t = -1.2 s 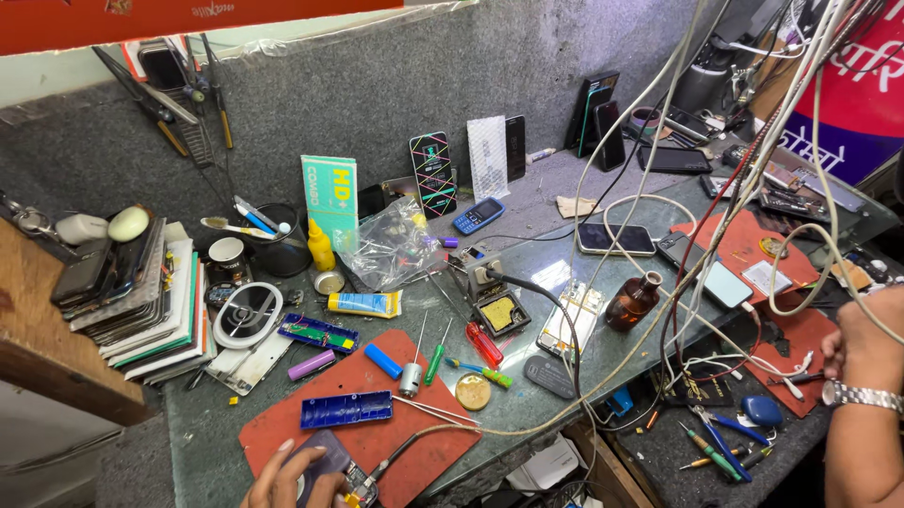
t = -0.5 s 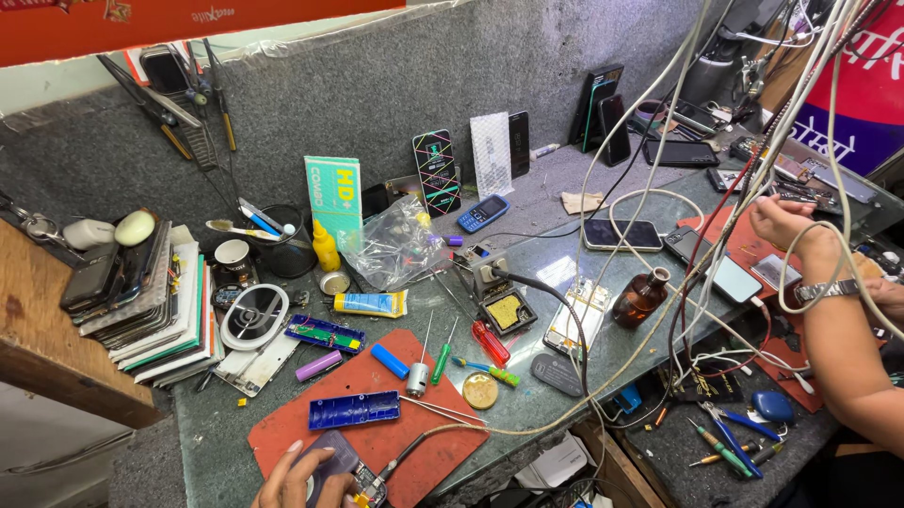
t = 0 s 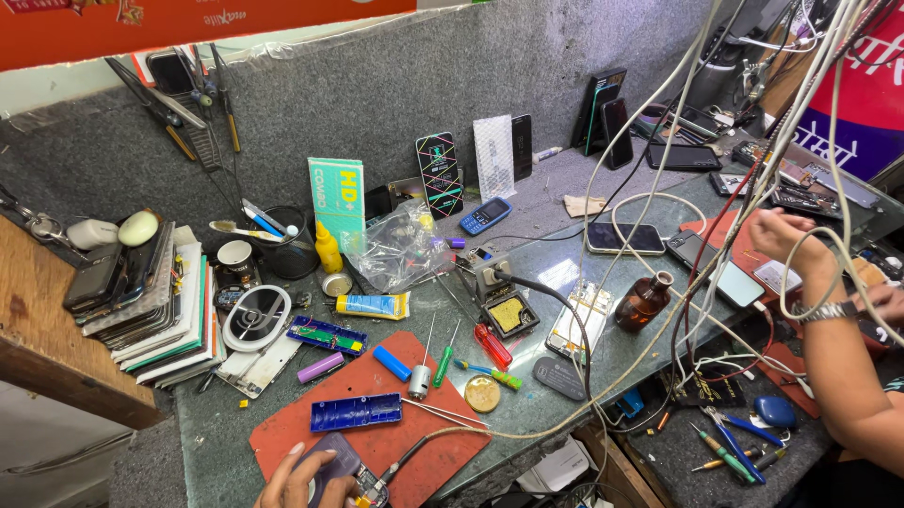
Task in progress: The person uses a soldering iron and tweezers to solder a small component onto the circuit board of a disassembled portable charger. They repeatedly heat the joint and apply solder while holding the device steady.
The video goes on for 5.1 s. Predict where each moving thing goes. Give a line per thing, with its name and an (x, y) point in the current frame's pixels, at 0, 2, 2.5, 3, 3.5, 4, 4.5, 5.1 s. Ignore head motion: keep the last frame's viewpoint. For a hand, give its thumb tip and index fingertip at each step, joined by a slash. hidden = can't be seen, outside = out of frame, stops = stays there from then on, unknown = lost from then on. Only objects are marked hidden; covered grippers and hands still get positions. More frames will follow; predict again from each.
metal tweezers: (444, 412) (444, 412) (444, 412) (444, 412) (444, 412) (444, 412) (456, 413) (467, 431)
beige charging cable: (458, 429) (459, 429) (449, 431) (438, 434) (485, 444) (452, 435) (421, 425) (421, 425)
left hand: (358, 491)/(347, 481) (337, 476)/(334, 478) (337, 490)/(340, 480) (348, 503)/(347, 489) (359, 506)/(355, 478) stops
right hand: (763, 196)/(794, 203) (849, 187)/(900, 149) unknown

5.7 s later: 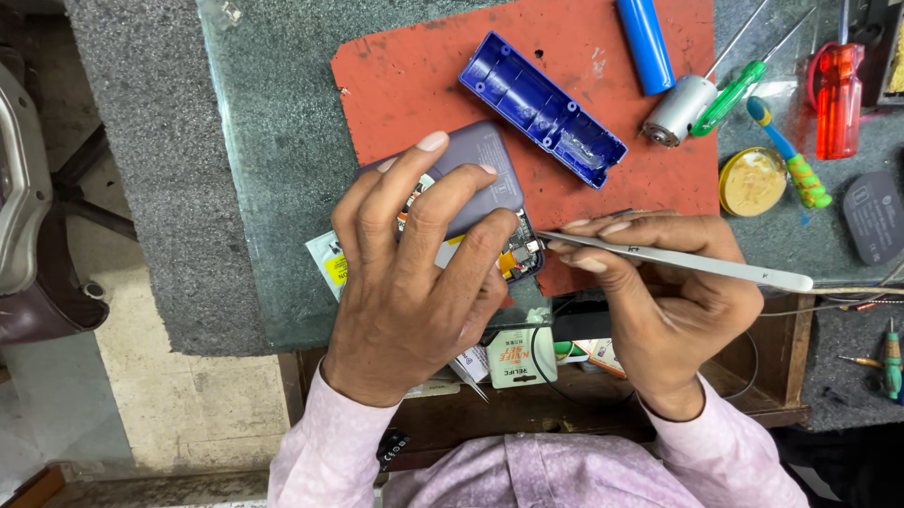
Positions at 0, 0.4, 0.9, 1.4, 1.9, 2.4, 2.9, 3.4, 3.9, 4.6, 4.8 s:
metal tweezers: (678, 260) (677, 236) (669, 231) (665, 240) (662, 247) (636, 317) (590, 332) (583, 332) (580, 333) (590, 328) (598, 325)
right hand: (593, 241)/(627, 233) (601, 224)/(622, 220) (589, 215)/(606, 217) (582, 218)/(602, 212) (578, 224)/(603, 217) (584, 279)/(616, 267) (549, 284)/(567, 266) (543, 275)/(563, 258) stops

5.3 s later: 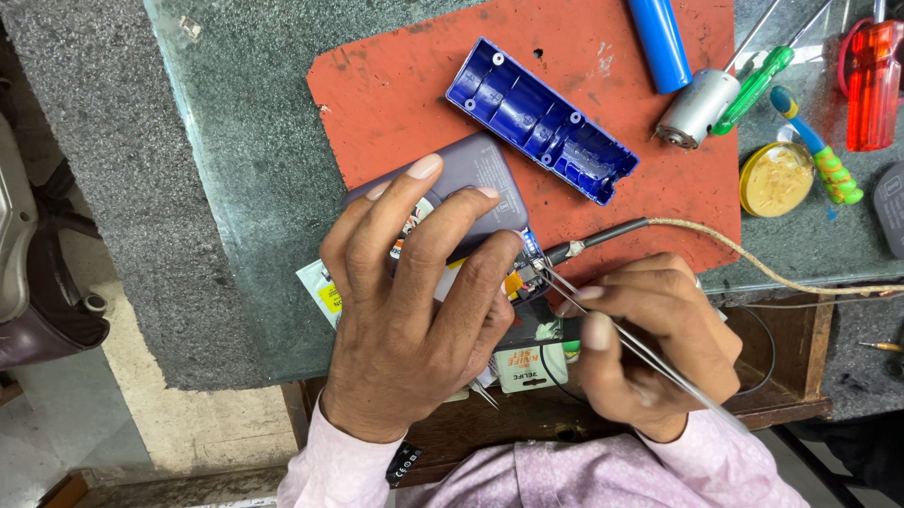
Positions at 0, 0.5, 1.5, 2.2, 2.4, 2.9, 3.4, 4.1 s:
metal tweezers: (643, 350) (668, 361) (657, 362) (622, 320) stops
right hand: (594, 298)/(604, 285) (647, 333)/(617, 307) (634, 327)/(608, 311) (569, 285)/(588, 275) (562, 286)/(583, 273) stops

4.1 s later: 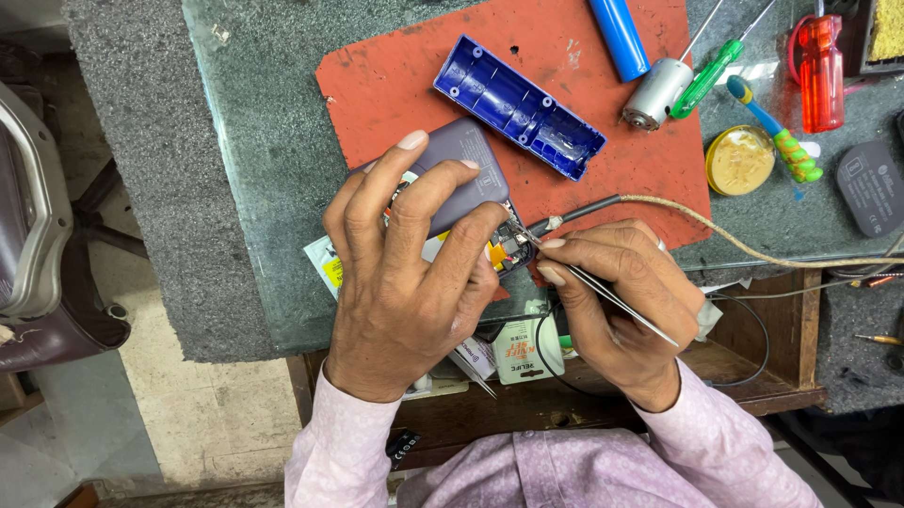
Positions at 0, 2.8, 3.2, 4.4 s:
metal tweezers: (596, 286) hidden hidden (581, 305)

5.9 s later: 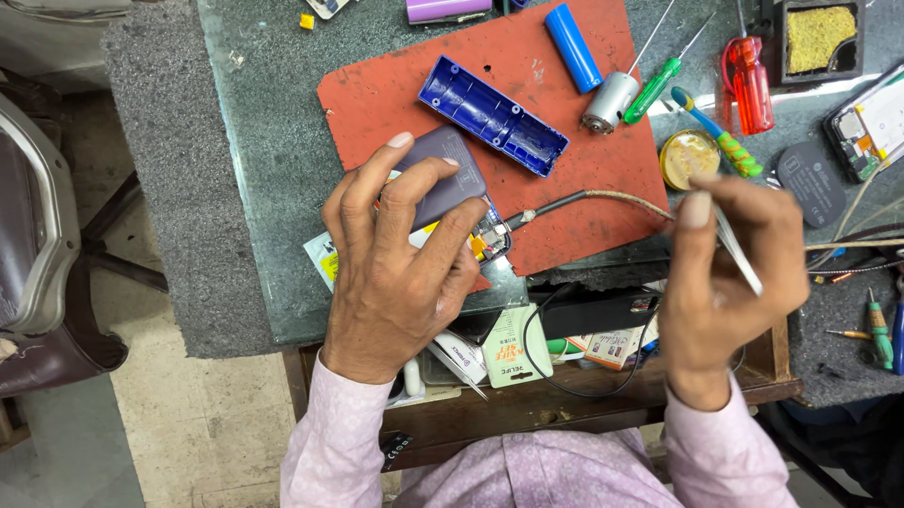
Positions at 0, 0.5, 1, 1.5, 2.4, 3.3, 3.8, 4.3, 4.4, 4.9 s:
metal tweezers: (732, 244) (712, 44) (721, 33) stops
beige charging cable: (605, 195) (605, 195) (652, 204) (608, 191) (611, 193) stops
left hand: (463, 244)/(480, 209) (462, 240)/(481, 206) (470, 238)/(482, 197) (481, 237)/(487, 198) (486, 243)/(489, 200) (477, 245)/(489, 201) stops
right hand: (700, 191)/(711, 182) (741, 110)/(746, 62) (528, 233)/(527, 211) (529, 234)/(521, 214) stops

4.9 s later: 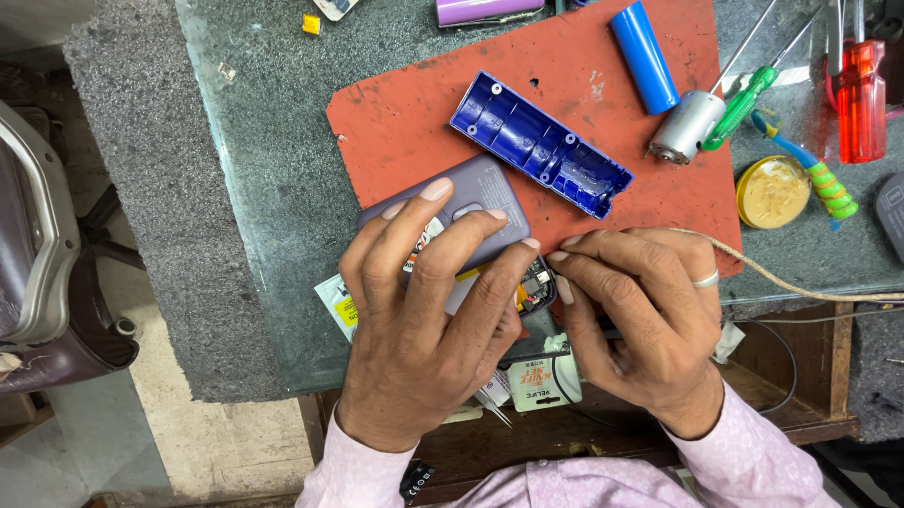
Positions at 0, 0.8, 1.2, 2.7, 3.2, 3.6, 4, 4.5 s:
right hand: (568, 272)/(563, 261) outside outside (563, 266)/(590, 267) stops

